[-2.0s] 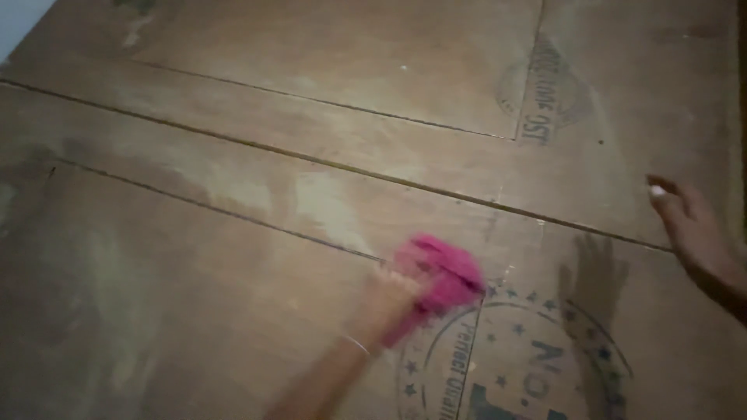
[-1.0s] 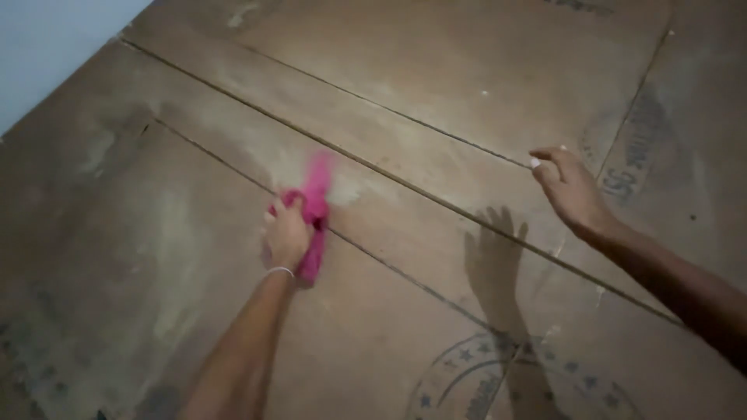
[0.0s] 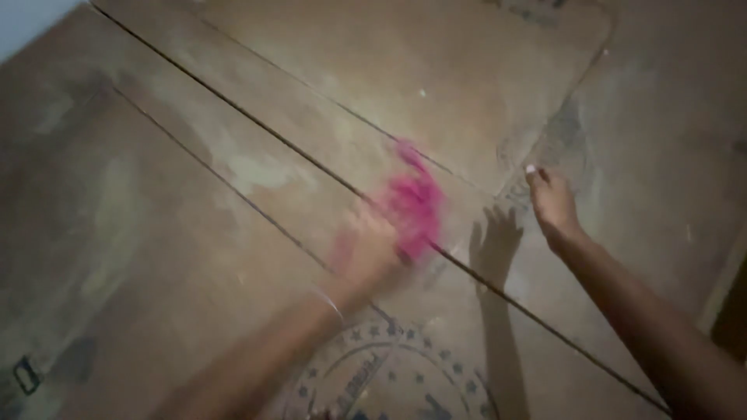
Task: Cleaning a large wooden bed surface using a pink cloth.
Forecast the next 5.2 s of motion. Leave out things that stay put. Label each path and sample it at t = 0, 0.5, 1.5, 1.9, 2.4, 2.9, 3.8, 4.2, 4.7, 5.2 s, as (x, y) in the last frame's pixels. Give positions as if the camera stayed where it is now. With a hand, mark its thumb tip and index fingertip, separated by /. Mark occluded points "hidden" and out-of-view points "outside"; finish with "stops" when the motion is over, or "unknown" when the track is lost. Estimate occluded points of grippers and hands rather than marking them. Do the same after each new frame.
pink cloth: (403, 213) (347, 237) (315, 189) (406, 215) (399, 251) (381, 246) (436, 158) (454, 115) (517, 165) (575, 157)
left hand: (410, 251)/(415, 220) (350, 272)/(361, 250) (304, 174)/(309, 155) (366, 184)/(386, 186) (360, 221)/(368, 213) (345, 195)/(359, 189) (411, 213)/(375, 137) (418, 97)/(409, 66) (471, 129)/(486, 107) (590, 116)/(593, 71)
right hand: (534, 167)/(531, 168) (550, 170)/(545, 169) (458, 161)/(458, 157) (441, 159)/(425, 171) (449, 201)/(434, 212) (482, 238)/(488, 225) (438, 98)/(425, 99) (565, 70)/(537, 77) (619, 134)/(524, 141) (622, 161)/(615, 107)

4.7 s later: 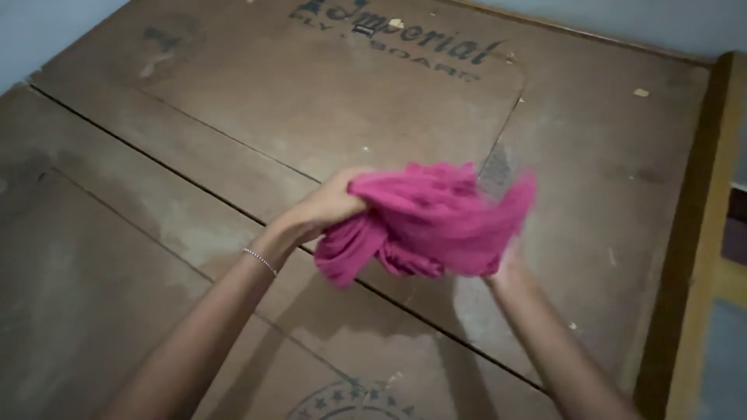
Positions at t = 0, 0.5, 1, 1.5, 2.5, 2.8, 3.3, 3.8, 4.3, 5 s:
pink cloth: (423, 222) (464, 214) (583, 224) (642, 79) (620, 92) (746, 18) (746, 13) (547, 56) (579, 101) (650, 79)
left hand: (378, 194)/(392, 174) (460, 184)/(465, 147) (529, 78)/(516, 114) outside outside (641, 36)/outside (559, 35)/(574, 18) outside outside outside
right hand: (493, 195)/(433, 199) (500, 216)/(496, 170) (657, 141)/(616, 129) outside outside outside unknown

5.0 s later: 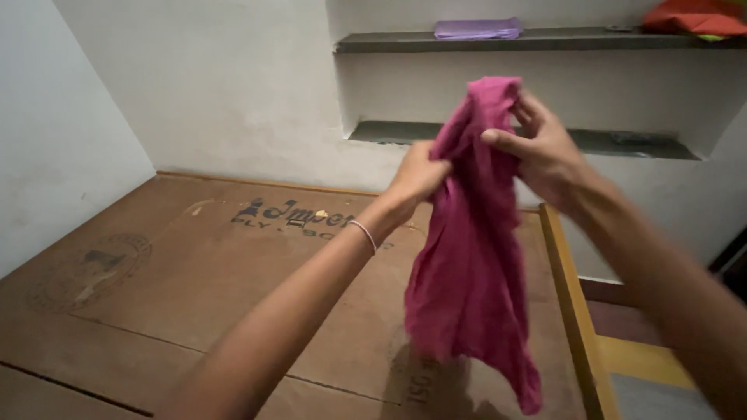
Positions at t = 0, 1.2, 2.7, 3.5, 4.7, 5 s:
pink cloth: (473, 239) (484, 251) (483, 253) (411, 249) (440, 241) (473, 226)
left hand: (456, 169)/(462, 161) (427, 233)/(435, 206) (437, 231)/(437, 225) (439, 204)/(428, 188) (436, 184)/(443, 176) (435, 194)/(413, 188)
right hand: (485, 142)/(495, 97) (474, 228)/(468, 233) (540, 192)/(500, 203) (506, 186)/(494, 191) (462, 191)/(460, 181) (516, 179)/(522, 204)

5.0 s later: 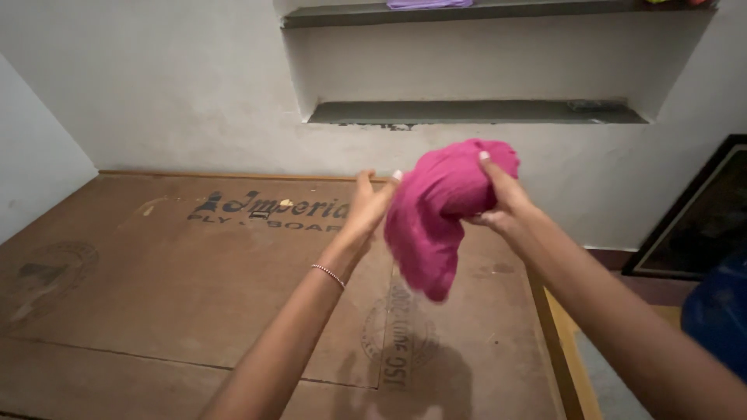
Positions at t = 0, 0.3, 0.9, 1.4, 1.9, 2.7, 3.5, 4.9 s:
pink cloth: (441, 204) (438, 187) (432, 214) (446, 205) (448, 223) (484, 264) outside (501, 305)
left hand: (401, 175)/(378, 170) (399, 164)/(417, 177) (394, 144)/(411, 150) (417, 166)/(418, 174) (423, 176)/(441, 176) (483, 235)/(486, 236) outside (501, 326)/(517, 317)
right hand: (479, 154)/(487, 179) (478, 154)/(469, 183) (460, 174)/(450, 180) (470, 164)/(467, 177) (453, 173)/(434, 184) (505, 249)/(478, 267) (585, 403)/(557, 375) (583, 412)/(564, 384)

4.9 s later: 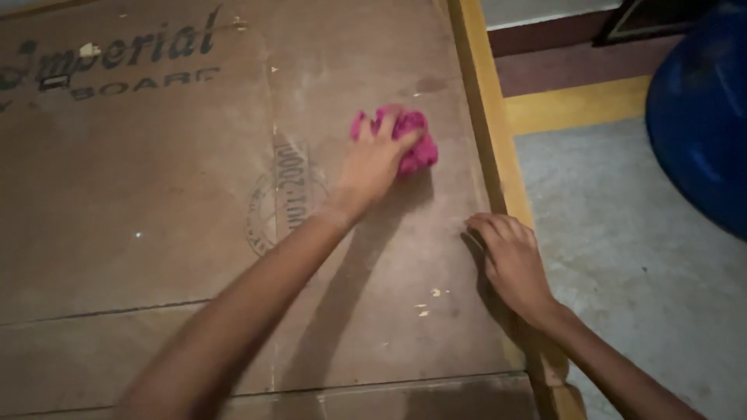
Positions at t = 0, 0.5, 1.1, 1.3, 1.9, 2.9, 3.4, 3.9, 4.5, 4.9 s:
pink cloth: (397, 140) (381, 244) (447, 290) (371, 150) (347, 173) (246, 160) (193, 244) (253, 286) (290, 348) (85, 366)
left hand: (399, 167)/(419, 150) (377, 272)/(392, 255) (440, 311)/(462, 307) (386, 176)/(385, 146) (353, 190)/(364, 171) (254, 188)/(260, 153) (220, 258)/(217, 237) (262, 306)/(266, 287) (295, 367)/(303, 350) (127, 369)/(115, 351)
right hand: (489, 247)/(471, 221) (471, 256)/(455, 242) (485, 232)/(473, 195) (485, 255)/(470, 209) (410, 253)/(386, 218) (400, 266)/(371, 221) (400, 261)/(365, 220) (387, 249)/(361, 211) (270, 273)/(237, 244) (279, 294)/(247, 270)

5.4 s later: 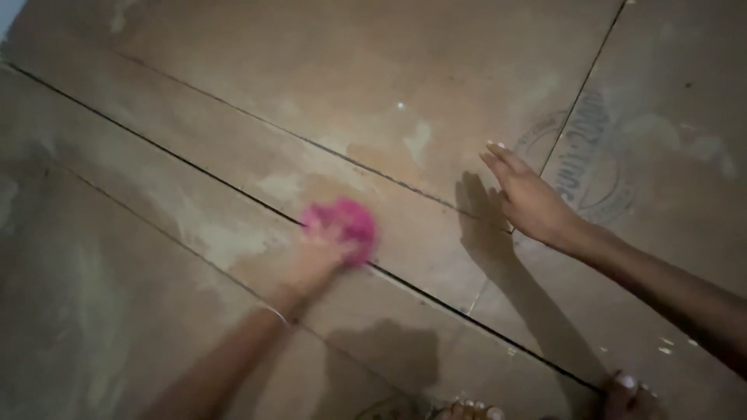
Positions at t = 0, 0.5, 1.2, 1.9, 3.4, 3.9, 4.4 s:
pink cloth: (341, 232) (500, 275) (416, 148) (453, 229) (551, 229) (588, 118) (664, 225)
left hand: (351, 258)/(361, 242) (493, 301)/(511, 293) (439, 188)/(433, 141) (445, 260)/(471, 235) (533, 235)/(561, 229) (577, 153)/(617, 109) (640, 266)/(675, 244)
right hand: (507, 195)/(486, 152) (514, 190)/(494, 145) (549, 184)/(538, 141) (561, 186)/(554, 143) (619, 180)/(599, 153) outside/(746, 157) outside

